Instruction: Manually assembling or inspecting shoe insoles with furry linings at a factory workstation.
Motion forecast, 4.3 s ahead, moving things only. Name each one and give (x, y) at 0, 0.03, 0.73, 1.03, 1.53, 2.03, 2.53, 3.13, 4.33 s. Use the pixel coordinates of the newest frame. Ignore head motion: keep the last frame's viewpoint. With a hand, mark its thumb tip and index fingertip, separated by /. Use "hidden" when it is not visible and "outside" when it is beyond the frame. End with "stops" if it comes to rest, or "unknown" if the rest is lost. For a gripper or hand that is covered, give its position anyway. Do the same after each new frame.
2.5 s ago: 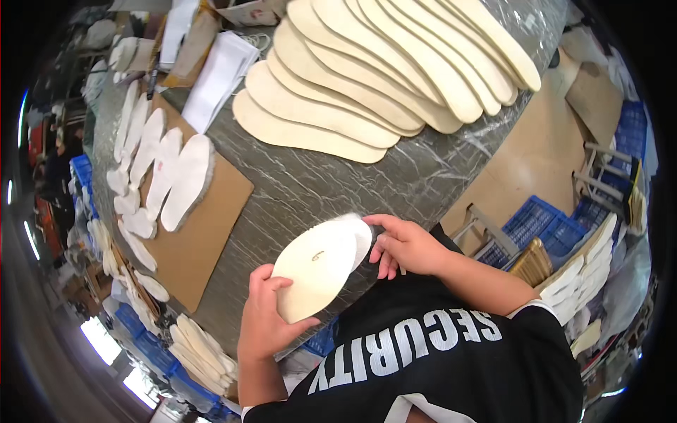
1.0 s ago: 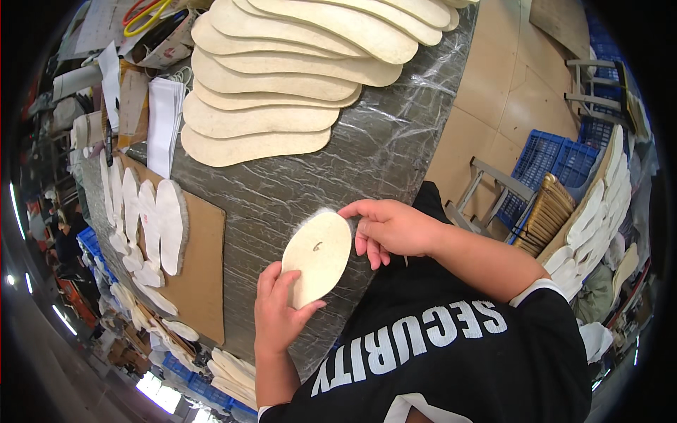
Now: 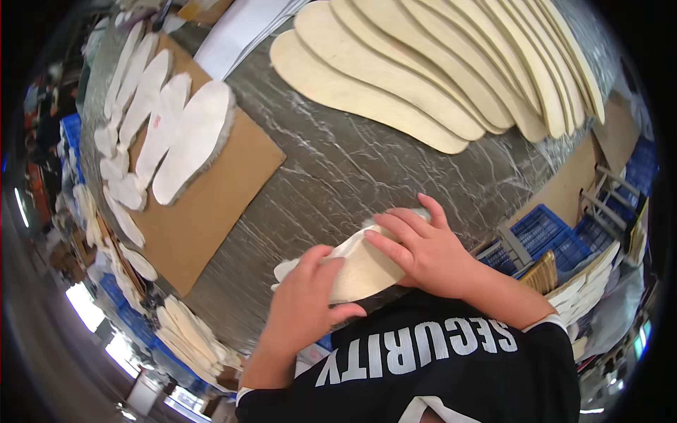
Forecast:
cream insole marked 6: (362, 270) (359, 270) (363, 263) (362, 261) (353, 256) (345, 258) (352, 247) (354, 245) (343, 265)
white furry insole lining: (349, 241) (346, 242) (351, 239) (351, 239) (351, 239) (316, 241) (304, 239) (299, 239) (290, 256)
left hand: (353, 306)/(335, 264) (347, 306)/(328, 265) (311, 268)/(301, 266) (310, 263)/(301, 263) (292, 284)/(281, 270) (299, 253)/(304, 250) (299, 253)/(302, 253) (303, 253)/(306, 256) (311, 267)/(303, 262)
right hand: (395, 264)/(366, 234) (397, 265)/(369, 234) (409, 285)/(378, 222) (401, 289)/(374, 224) (338, 289)/(307, 252) (321, 253)/(318, 248) (331, 236)/(325, 228) (329, 231)/(326, 224) (330, 256)/(324, 240)

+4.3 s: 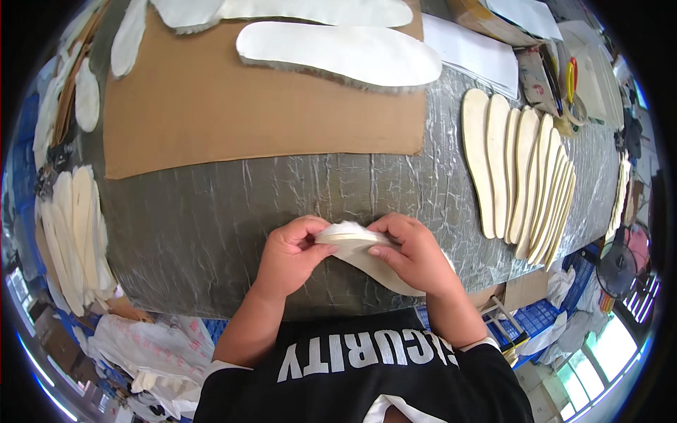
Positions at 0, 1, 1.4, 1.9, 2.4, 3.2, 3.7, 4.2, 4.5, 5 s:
cream insole marked 6: (381, 264) (377, 275) (387, 303) (372, 294) hidden hidden hidden hidden hidden hidden
white furry insole lining: (349, 228) (372, 287) (380, 313) (364, 305) (359, 299) (363, 252) (113, 237) stops
cream insole marked 6: (565, 216) (565, 216) (565, 216) (565, 216) (565, 216) (565, 216) (565, 216) (565, 216) (561, 219) (550, 203)
white furry insole lining: (341, 53) (341, 53) (341, 53) (341, 53) (341, 53) (341, 53) (341, 53) (351, 66) (318, 216) (323, 252)
left hand: (335, 247)/(333, 239) (360, 300)/(337, 224) (357, 313)/(353, 270) (345, 316)/(327, 289) (358, 293)/(342, 280) (342, 272)/(330, 235) (167, 211)/(149, 196) (310, 95)/(307, 90) (285, 251)/(283, 254) (370, 268)/(361, 263)
right hand: (371, 250)/(371, 232) (396, 318)/(343, 250) (415, 346)/(333, 301) (390, 338)/(371, 298) (368, 297)/(378, 279) (393, 267)/(409, 238) (392, 229)/(403, 208) (456, 227)/(461, 221) (525, 253)/(534, 248) (546, 246)/(542, 239)

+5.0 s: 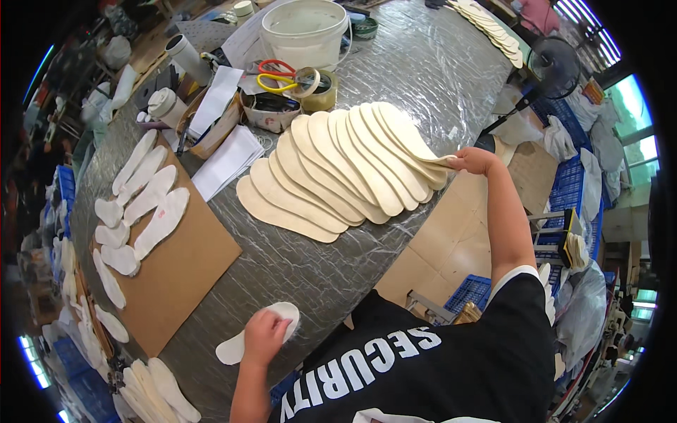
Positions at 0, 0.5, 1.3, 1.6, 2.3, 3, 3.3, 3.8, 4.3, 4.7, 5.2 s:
cream insole marked 6: (410, 135) (339, 118) (266, 331) (272, 330) (272, 329) (267, 324) (250, 327) (242, 328) (233, 332) (232, 339) (244, 335)
white furry insole lining: (257, 333) (250, 335) (288, 313) (285, 308) (298, 324) (251, 327) (251, 327) (251, 327) (251, 327) (251, 327) (238, 332)
left hand: (288, 324)/(277, 325) (290, 227)/(309, 174) (265, 371)/(250, 345) (266, 367)/(254, 340) (265, 365)/(254, 337) (273, 362)/(263, 333) (247, 358)/(235, 341) (241, 346)/(236, 341) (232, 357)/(228, 347) (228, 351)/(230, 345) (240, 344)/(243, 344)
right hand: (447, 163)/(444, 161) (398, 202)/(386, 183) (310, 324)/(295, 317) (308, 324)/(294, 316) (306, 323)/(292, 315) (290, 357)/(262, 320) (298, 351)/(265, 321) (298, 355)/(273, 320) (261, 351)/(236, 337) (246, 345)/(238, 342) (246, 330)/(242, 326)

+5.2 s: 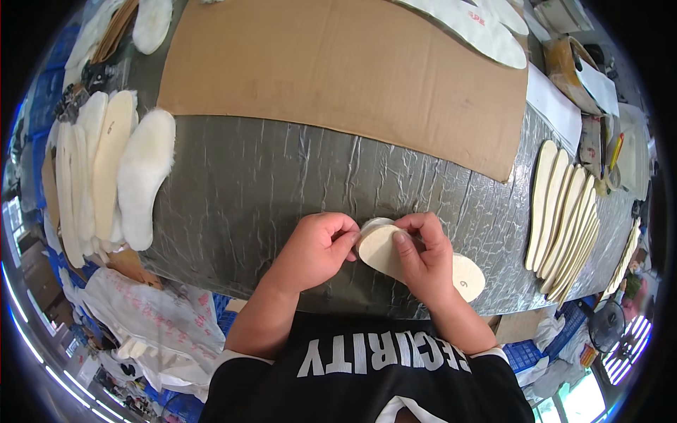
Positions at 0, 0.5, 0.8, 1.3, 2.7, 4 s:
cream insole marked 6: (420, 262) (415, 271) (413, 279) (419, 280) hidden (121, 157)
white furry insole lining: (374, 223) (383, 227) (388, 232) (401, 236) (445, 343) hidden
cream insole marked 6: (584, 257) (584, 257) (584, 257) (584, 257) (584, 257) (569, 246)
left hand: (354, 235)/(358, 240) (364, 238)/(365, 245) (370, 247)/(369, 247) (400, 258)/(395, 249) (438, 329)/(445, 317) (443, 240)/(462, 234)
right hand: (394, 237)/(398, 229) (403, 234)/(407, 227) (405, 239)/(407, 234) (420, 247)/(415, 227) (436, 324)/(443, 308) (552, 283)/(553, 279)

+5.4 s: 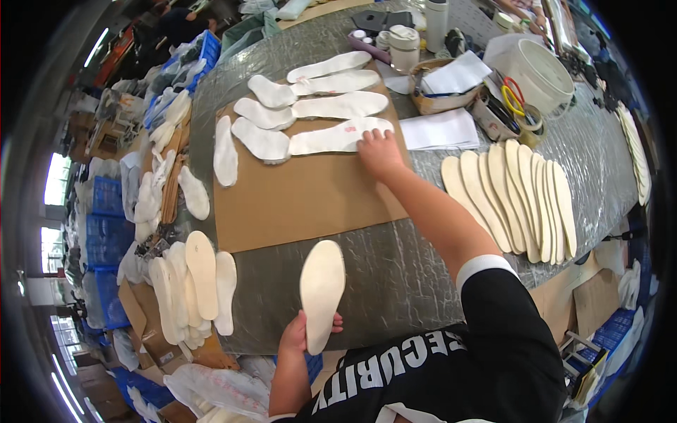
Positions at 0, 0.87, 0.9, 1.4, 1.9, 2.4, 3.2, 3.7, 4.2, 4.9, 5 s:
cream insole marked 6: (322, 294) (438, 286) (444, 288) (450, 283) (449, 283) (450, 283) (453, 280) (439, 270) (415, 270) (411, 272) (410, 273)
white furry lining with red stamp: (341, 136) (426, 274) (429, 273) (425, 281) (410, 266) (406, 266) (401, 267) (385, 298) stops
left hand: (297, 310)/(330, 309) (371, 334)/(374, 287) (375, 335)/(380, 288) (388, 323)/(394, 296) (386, 314)/(393, 291) (385, 313)/(393, 289) (388, 315)/(401, 287) (395, 320)/(407, 290) (360, 299)/(359, 290) stops
right hand: (366, 155)/(366, 151) (445, 308)/(446, 299) (446, 306)/(448, 296) (458, 289)/(447, 281) (456, 287)/(444, 279) (454, 287)/(443, 278) (454, 290)/(448, 277) (421, 318)/(416, 276) (429, 319)/(424, 275) stops

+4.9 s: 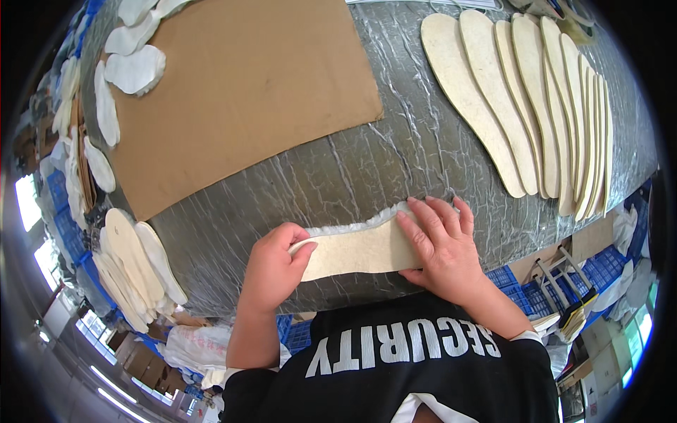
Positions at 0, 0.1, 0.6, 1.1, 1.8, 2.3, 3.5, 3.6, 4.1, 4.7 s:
cream insole marked 6: (365, 251) (364, 251) (380, 243) (380, 249) (373, 251) (375, 252) (374, 251) (375, 251) (362, 265) (390, 308)
white furry lining with red stamp: (358, 225) (358, 225) (358, 225) (358, 225) (351, 219) (352, 219) (356, 225) (354, 225) (341, 210) (396, 287)
left hand: (307, 247)/(301, 241) (307, 247)/(301, 242) (308, 247)/(302, 242) (288, 248)/(293, 242) (308, 254)/(311, 255) (308, 257)/(311, 257) (317, 266)/(310, 262) (317, 266)/(308, 260) (307, 251)/(308, 243) (344, 329)/(334, 309)
right hand: (410, 272)/(401, 216) (411, 271)/(402, 216) (370, 271)/(346, 233) (330, 254)/(327, 247) (339, 245)/(335, 239) (336, 245)/(335, 240) (339, 254)/(329, 237) (337, 254)/(332, 238) (338, 238)/(349, 234) (332, 276)/(328, 289)

